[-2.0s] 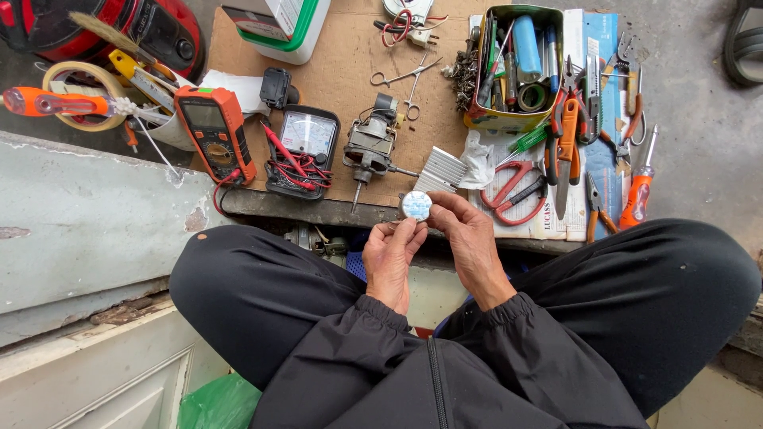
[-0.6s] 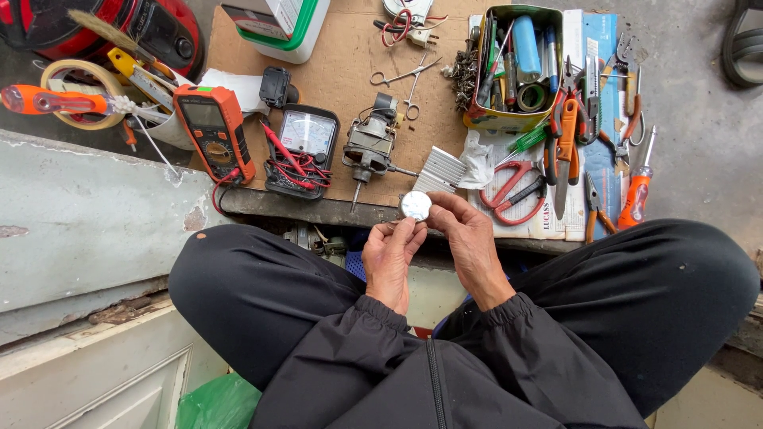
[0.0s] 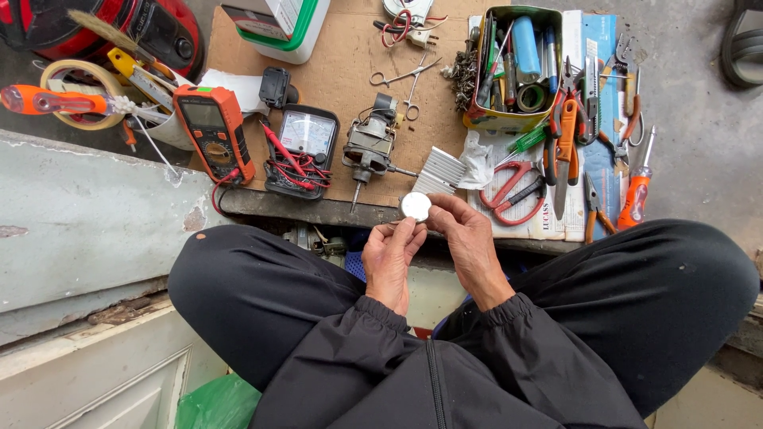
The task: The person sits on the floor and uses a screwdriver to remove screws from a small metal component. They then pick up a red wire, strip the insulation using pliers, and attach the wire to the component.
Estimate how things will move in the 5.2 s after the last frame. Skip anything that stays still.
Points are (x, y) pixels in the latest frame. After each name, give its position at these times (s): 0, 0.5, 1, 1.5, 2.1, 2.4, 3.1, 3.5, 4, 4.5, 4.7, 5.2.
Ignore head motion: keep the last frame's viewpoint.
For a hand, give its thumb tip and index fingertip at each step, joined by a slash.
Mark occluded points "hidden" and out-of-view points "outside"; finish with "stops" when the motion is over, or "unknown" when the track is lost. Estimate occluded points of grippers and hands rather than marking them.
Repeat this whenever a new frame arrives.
small round metal motor with wires: (416, 205) (416, 205) (418, 207) (422, 184) (454, 203) (469, 217) (463, 241) (447, 225) (462, 229) (444, 218) stops
orange-handled knife: (568, 137) (568, 137) (568, 137) (568, 137) (568, 137) (568, 137) (568, 137) (568, 137) (568, 137) (568, 137) (568, 137) (583, 110)
left hand: (413, 217)/(402, 226) (413, 218)/(402, 226) (412, 214)/(403, 221) (399, 165)/(404, 175) (451, 167)/(459, 157) (473, 179)/(484, 173) (479, 209)/(490, 210) (451, 192)/(459, 189) (481, 196)/(482, 185) (452, 179)/(454, 175) stops
right hand: (433, 209)/(430, 193) (430, 209)/(429, 193) (429, 213)/(435, 194) (451, 205)/(446, 220) (584, 183)/(581, 175) (553, 158)/(538, 167) (585, 137)/(574, 140) (597, 135)/(573, 143) (488, 195)/(484, 202) (514, 165)/(509, 160) (559, 136)/(587, 131) (586, 136)/(602, 123)

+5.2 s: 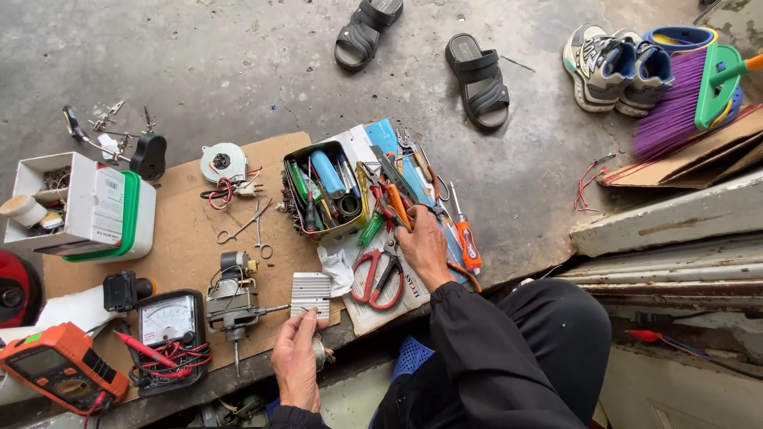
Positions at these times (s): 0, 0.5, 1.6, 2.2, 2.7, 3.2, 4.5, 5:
yellow-handled wire stripper: (407, 145) (407, 145) (407, 145) (407, 145) (407, 145) (391, 169) (229, 260) (219, 260)
rectangular tin of tools: (324, 189) (324, 189) (308, 197) (303, 189) (275, 161) stops
orange-handled knife: (398, 206) (408, 188) (344, 186) stops
orange and black pliers: (384, 205) (396, 200) (367, 185) stops
silver and green box cutter: (391, 170) (390, 165) (395, 193) stops
left hand: (310, 317)/(314, 313) (313, 316)/(316, 313) (313, 324)/(319, 320) (311, 327)/(317, 324) (318, 325)/(322, 322) (321, 317)/(327, 315) (156, 304)/(164, 289) (144, 288)/(152, 277)
right hand: (404, 229)/(411, 215) (408, 208)/(410, 203) (356, 214)/(347, 201) (333, 209)/(324, 209) (402, 135)/(403, 143) (394, 178)/(402, 177) (213, 294)/(237, 267) (200, 289)/(221, 256)

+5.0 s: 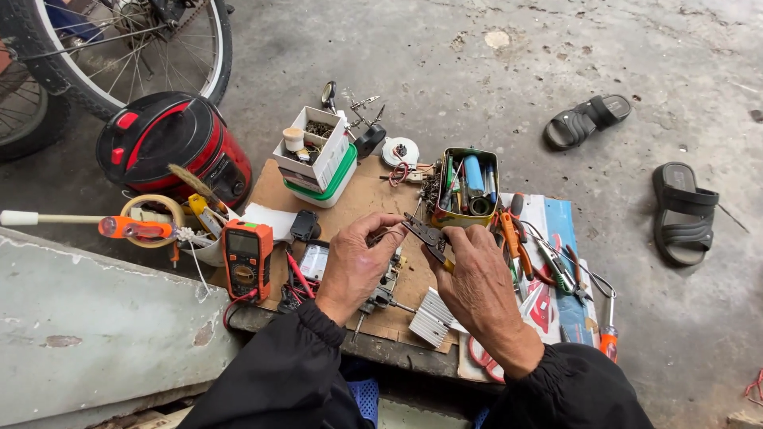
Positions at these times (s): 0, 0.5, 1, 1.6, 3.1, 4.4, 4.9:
yellow-handled wire stripper: (429, 240) (430, 242) (432, 246) (431, 242) (423, 255) (414, 249) (417, 246)
left hand: (404, 230)/(406, 226) (404, 225)/(409, 230) (405, 227)/(409, 234) (405, 225)/(413, 236) (406, 248)/(410, 250) (402, 254)/(406, 256) (405, 250)/(410, 249)
right hand: (423, 252)/(443, 237) (418, 253)/(436, 245) (425, 259)/(441, 261) (427, 255)/(435, 268) (412, 260)/(409, 278) (420, 274)/(411, 262) (410, 263)/(418, 272)

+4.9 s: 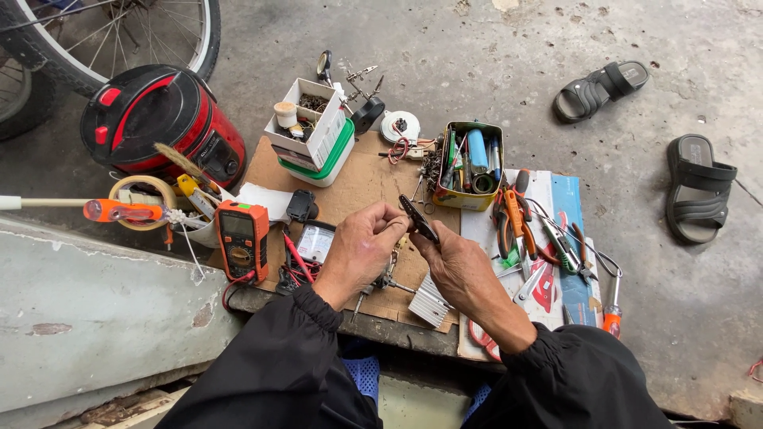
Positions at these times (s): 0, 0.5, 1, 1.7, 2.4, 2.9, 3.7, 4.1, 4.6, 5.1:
yellow-handled wire stripper: (420, 222) (534, 176) (458, 215) (449, 215) (452, 209) (427, 229) (423, 228) (421, 229) (421, 228) (434, 220)
left hand: (407, 226)/(413, 225) (382, 224)/(391, 228) (395, 229)/(396, 224) (405, 228)/(410, 236) (407, 225)/(410, 232) (409, 226)/(413, 228) (408, 231)/(414, 232) stops
right hand: (412, 239)/(421, 248) (513, 183)/(505, 209) (436, 232)/(434, 241) (425, 229)/(422, 219) (435, 226)/(434, 232) (411, 241)/(414, 262) (410, 245)/(414, 261) (416, 248)/(414, 250) (419, 248)/(414, 246) (425, 237)/(428, 255)

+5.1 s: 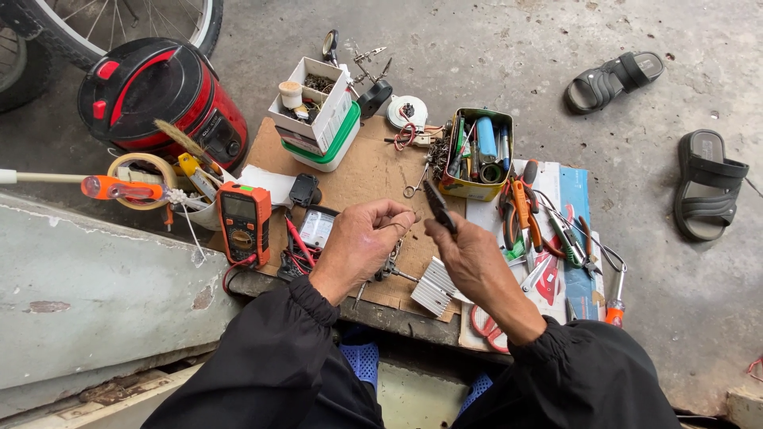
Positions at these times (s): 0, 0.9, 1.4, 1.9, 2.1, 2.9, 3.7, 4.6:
yellow-handled wire stripper: (439, 209) (429, 217) (425, 216) (424, 216) (424, 217) (451, 205) hidden (503, 259)
red-handled scissors: (488, 327) (488, 327) (488, 327) (488, 327) (488, 327) (488, 327) (488, 327) (506, 298)
left hand: (408, 221)/(415, 219) (411, 222)/(417, 219) (412, 222)/(416, 223) (412, 226)/(417, 227) (412, 224)/(416, 227) (410, 227)/(415, 226) (465, 270)/(469, 282) (472, 309)/(473, 307)
right hand: (429, 225)/(432, 243) (414, 234)/(413, 252) (423, 237)/(417, 239) (428, 240)/(417, 227) (427, 241)/(416, 225) (447, 227)/(450, 236) (478, 281)/(477, 266) (499, 304)/(524, 311)

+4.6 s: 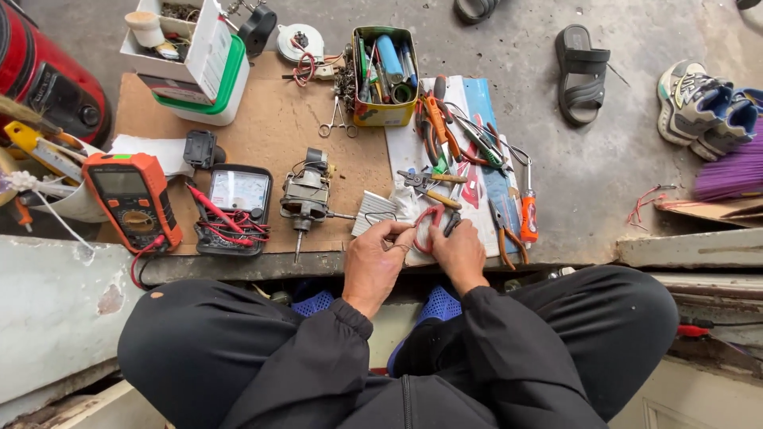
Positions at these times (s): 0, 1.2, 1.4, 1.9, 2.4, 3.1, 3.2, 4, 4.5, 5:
small round metal motor with wires: hidden (392, 252) (391, 245) (390, 241) (390, 242) (392, 246) (393, 246) (406, 269) (384, 265) (370, 265)
yellow-handled wire stripper: (427, 185) (427, 185) (427, 185) (427, 185) (427, 185) (427, 185) (427, 185) (427, 185) (413, 176) (452, 137)
red-handled scissors: (439, 222) (457, 270) (462, 268) (470, 266) (470, 266) (457, 198) stops
left hand: (410, 235)/(410, 233) (416, 209)/(416, 206) (414, 201)/(418, 200) (415, 198)/(417, 198) (413, 199)/(415, 199) (410, 206)/(399, 189) (410, 209)/(399, 190) (428, 268)/(417, 263) (385, 240)/(386, 242) (366, 230)/(370, 237)
right hand: (433, 228)/(456, 231) (443, 277)/(432, 289) (445, 276)/(448, 292) (447, 280)/(448, 281) (446, 273)/(454, 288) (420, 226)/(415, 218) (415, 231)/(414, 220) (426, 246)/(431, 262) (424, 179)/(420, 169) (454, 137)/(467, 134)

